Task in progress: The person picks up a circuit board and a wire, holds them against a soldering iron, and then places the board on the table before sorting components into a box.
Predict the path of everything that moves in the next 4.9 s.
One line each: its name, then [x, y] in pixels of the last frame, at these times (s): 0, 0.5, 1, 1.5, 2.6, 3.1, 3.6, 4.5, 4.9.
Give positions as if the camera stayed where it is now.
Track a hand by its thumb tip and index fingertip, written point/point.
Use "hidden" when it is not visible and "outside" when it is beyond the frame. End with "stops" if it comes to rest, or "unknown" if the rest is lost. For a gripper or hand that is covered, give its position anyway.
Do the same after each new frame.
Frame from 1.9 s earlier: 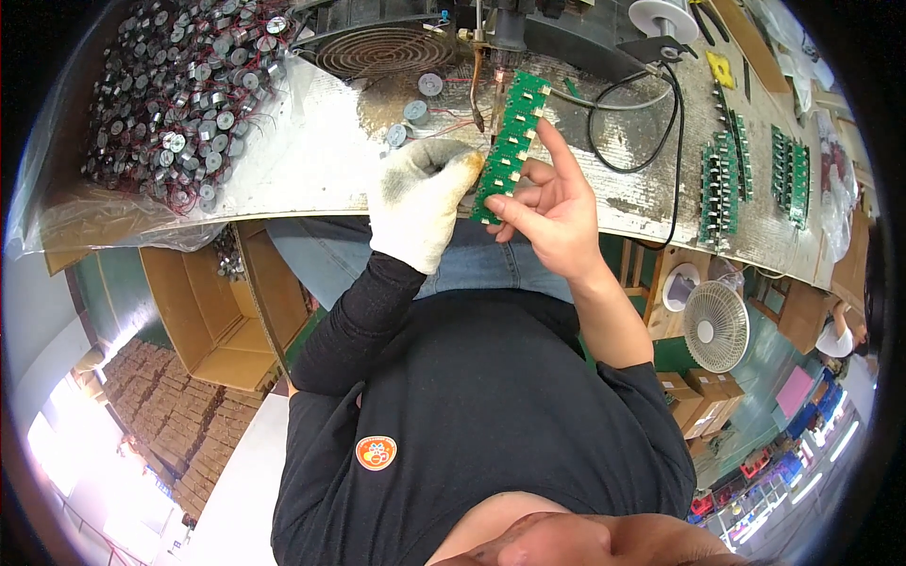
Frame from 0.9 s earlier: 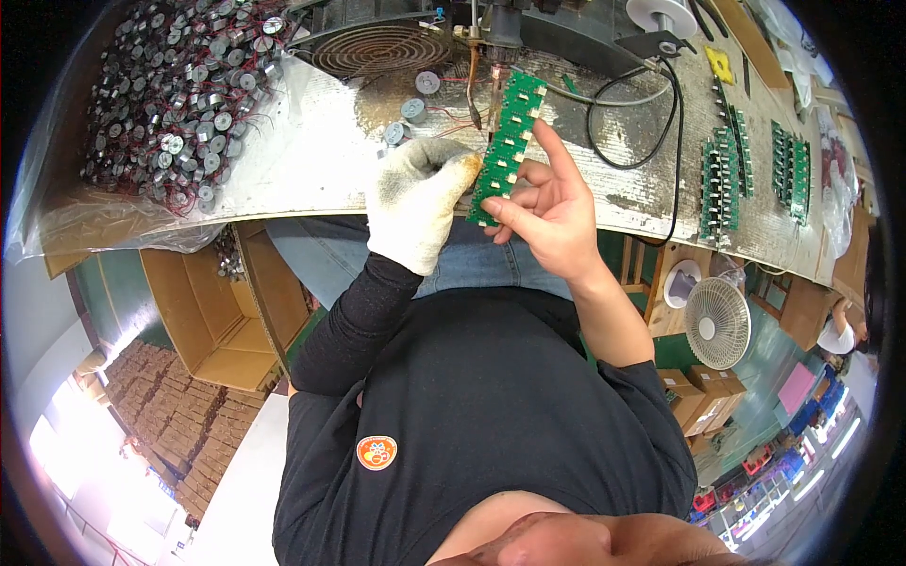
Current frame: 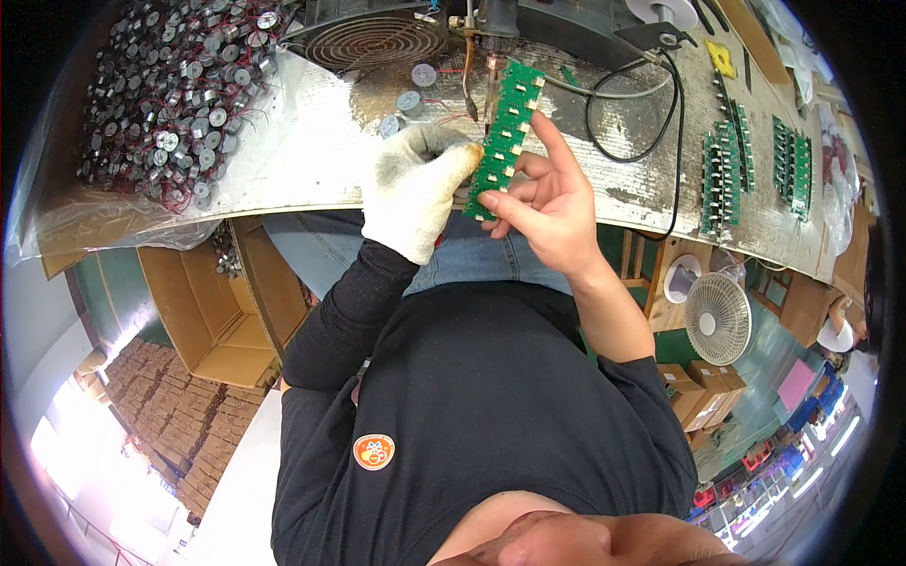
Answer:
green circuit board strip: [504, 141] [507, 140] [501, 145] [523, 132] stops
left hand: [469, 149]/[470, 147] [468, 149]/[470, 145] [465, 152]/[469, 154] [431, 142]/[413, 125] [471, 111]/[461, 78] [474, 114]/[461, 77] [460, 117]/[445, 88] [269, 120]/[248, 110] [264, 117]/[259, 101]
right hand: [493, 201]/[528, 112] [494, 201]/[532, 110] [492, 204]/[526, 115] [519, 182]/[543, 118] [502, 11]/outside [505, 9]/outside [515, 12]/outside [515, 177]/[546, 116] [511, 180]/[534, 118]

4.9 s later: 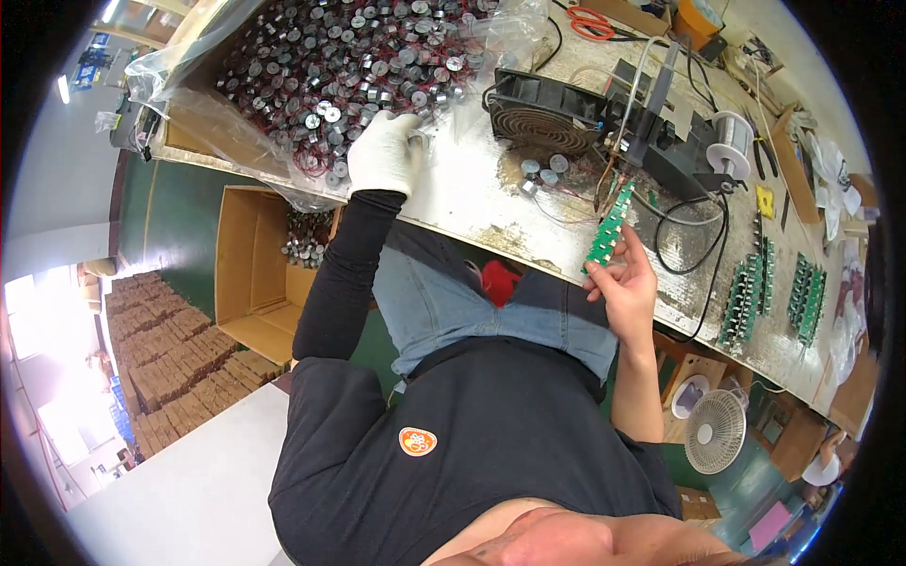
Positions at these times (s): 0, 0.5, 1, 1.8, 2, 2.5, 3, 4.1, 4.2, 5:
small round silver component with wires: hidden [427, 115] [442, 176] [499, 215] [511, 234] hidden hidden hidden hidden hidden
left hand: [418, 140]/[418, 125] [442, 118]/[415, 121] [459, 174]/[441, 171] [503, 201]/[499, 185] [541, 231]/[539, 228] [569, 240]/[570, 246] [569, 229]/[572, 233] [574, 228]/[572, 232] [574, 227]/[572, 232] [558, 234]/[553, 228]

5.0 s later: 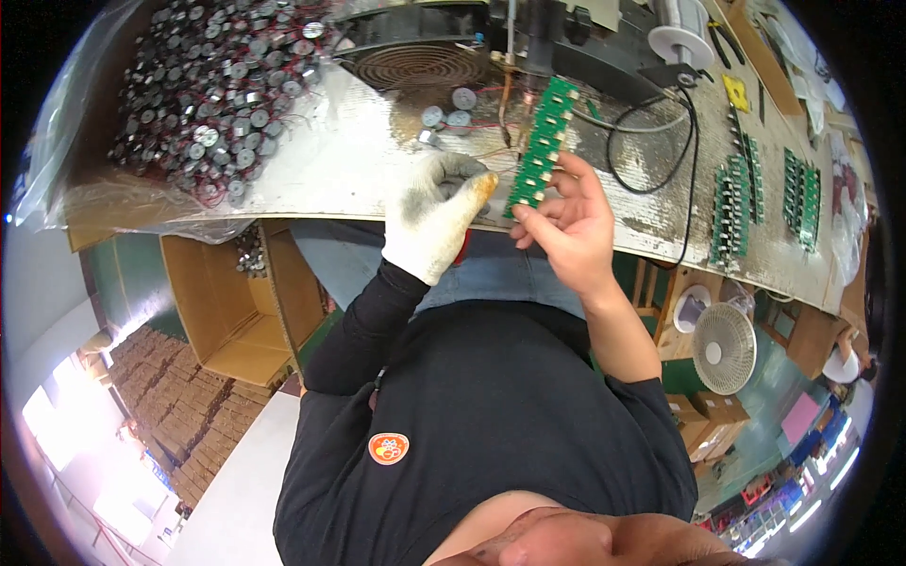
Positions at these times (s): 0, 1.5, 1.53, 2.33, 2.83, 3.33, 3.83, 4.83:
green circuit board strip: [542, 147] [549, 140] [549, 141] [549, 142] [549, 142] [546, 143] [545, 134] [554, 125]
left hand: [483, 183]/[478, 175] [297, 131]/[293, 122] [296, 129]/[292, 119] [348, 137]/[317, 134] [320, 153]/[304, 137] [388, 160]/[377, 141] [500, 197]/[491, 182] [496, 191]/[493, 183]
right hand: [522, 212]/[547, 155] [528, 197]/[552, 148] [528, 197]/[552, 148] [527, 200]/[550, 148] [528, 201]/[550, 149] [526, 202]/[549, 149] [531, 203]/[551, 139] [533, 196]/[560, 132]

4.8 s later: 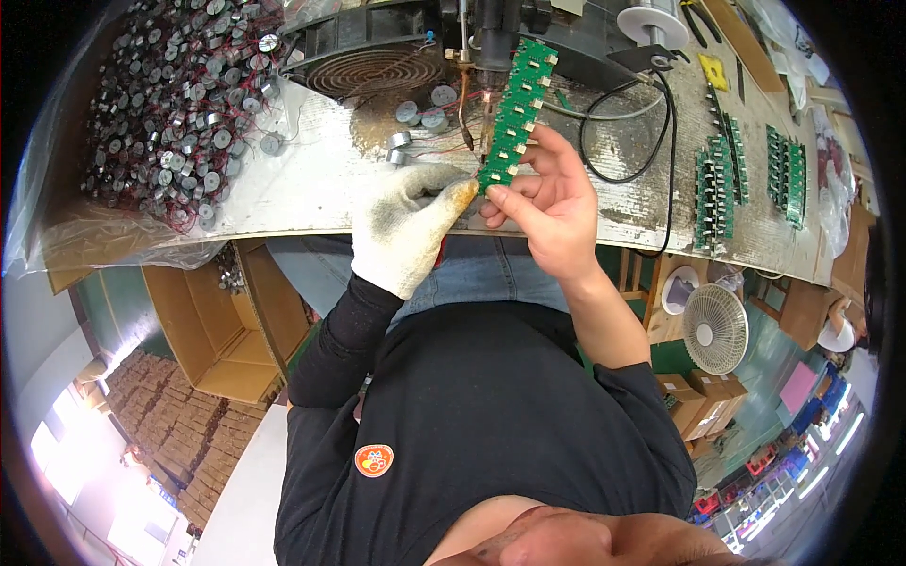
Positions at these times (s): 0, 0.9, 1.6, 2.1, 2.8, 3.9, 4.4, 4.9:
green circuit board strip: [517, 117] [513, 124] [514, 123] [515, 125] [529, 116] [515, 118] [529, 108] [530, 100]
left hand: [461, 191]/[458, 183] [460, 189]/[462, 183] [457, 185]/[461, 180] [461, 185]/[461, 179] [292, 153]/[247, 144] [429, 189]/[426, 188] [461, 176]/[462, 175] [451, 167]/[456, 167]
right hand: [500, 194]/[524, 125] [496, 199]/[517, 132] [495, 199]/[519, 131] [497, 198]/[520, 133] [508, 183]/[534, 126] [503, 194]/[521, 126] [509, 182]/[533, 114] [507, 176]/[535, 106]

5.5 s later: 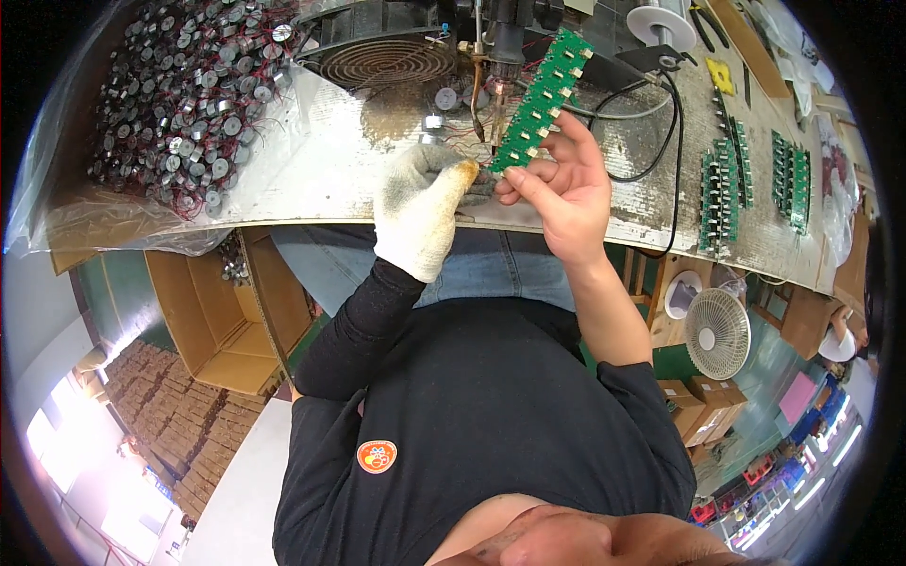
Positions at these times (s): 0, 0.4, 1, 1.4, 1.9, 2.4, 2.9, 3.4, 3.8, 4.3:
green circuit board strip: [539, 101] [538, 104] [539, 101] [545, 106] [558, 160] [528, 113] [529, 107] [537, 107] [540, 102] [539, 111]
small round silver component with wires: hidden hidden hidden hidden [425, 188] [413, 167] [400, 147] stops
left hand: [464, 166]/[466, 166] [471, 167]/[470, 172] [473, 163]/[474, 163] [482, 168]/[480, 172] [480, 219]/[478, 214] [435, 144]/[430, 135] [465, 168]/[464, 168] [470, 165]/[474, 165] stops

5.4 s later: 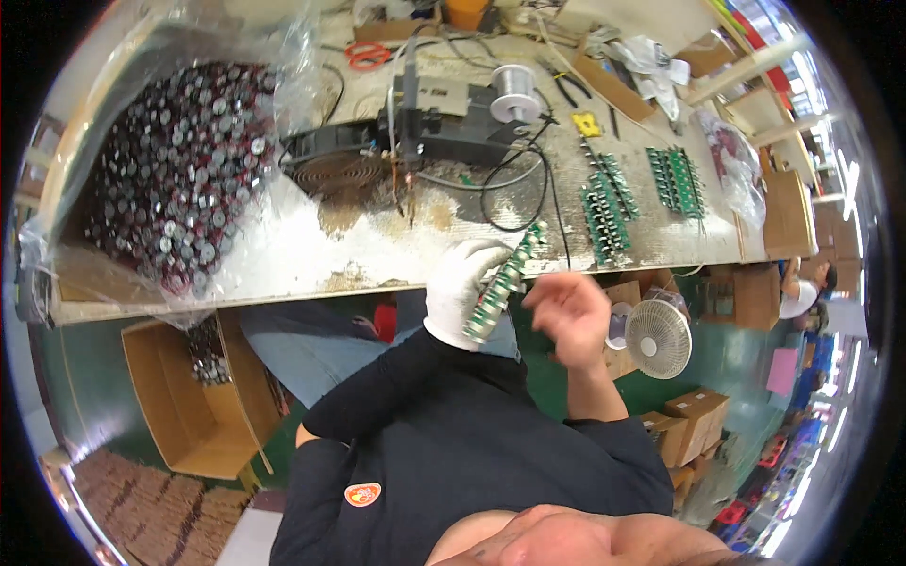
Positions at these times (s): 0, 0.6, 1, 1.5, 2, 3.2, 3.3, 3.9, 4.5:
green circuit board strip: [504, 283] [487, 223] [502, 202] [517, 198] [522, 196] [529, 179] [538, 179] [550, 188] [190, 370]
left hand: [511, 276]/[506, 255] [513, 229]/[507, 215] [514, 212]/[509, 197] [518, 209]/[514, 192] [519, 206]/[514, 185] [530, 196]/[523, 182] [535, 197]/[526, 186] [551, 208]/[547, 189] [199, 366]/[190, 367]
right hand: [535, 313]/[540, 280] [549, 204]/[548, 209] [536, 188]/[526, 193] [537, 186]/[527, 187] [530, 193]/[528, 184] [544, 178]/[534, 167] [547, 179]/[535, 170] [552, 229]/[584, 183] [522, 191]/[516, 188]

